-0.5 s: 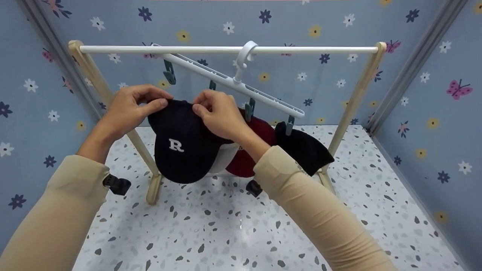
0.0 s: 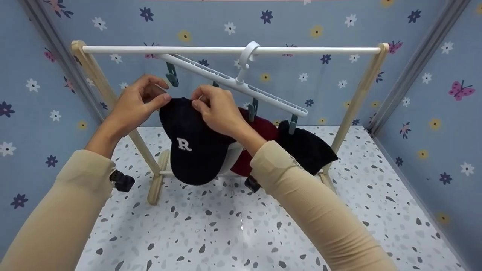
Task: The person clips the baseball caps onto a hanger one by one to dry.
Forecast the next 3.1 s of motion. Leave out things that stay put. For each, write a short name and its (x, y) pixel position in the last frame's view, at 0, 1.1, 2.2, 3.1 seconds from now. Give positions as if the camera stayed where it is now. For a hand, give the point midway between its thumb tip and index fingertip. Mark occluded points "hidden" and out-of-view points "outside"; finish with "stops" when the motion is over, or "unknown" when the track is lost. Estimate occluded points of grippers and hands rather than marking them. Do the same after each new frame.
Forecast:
navy baseball cap with white R: (194, 142) (204, 143) (199, 142) (199, 140)
left hand: (165, 88) (169, 71) (166, 77) (170, 85)

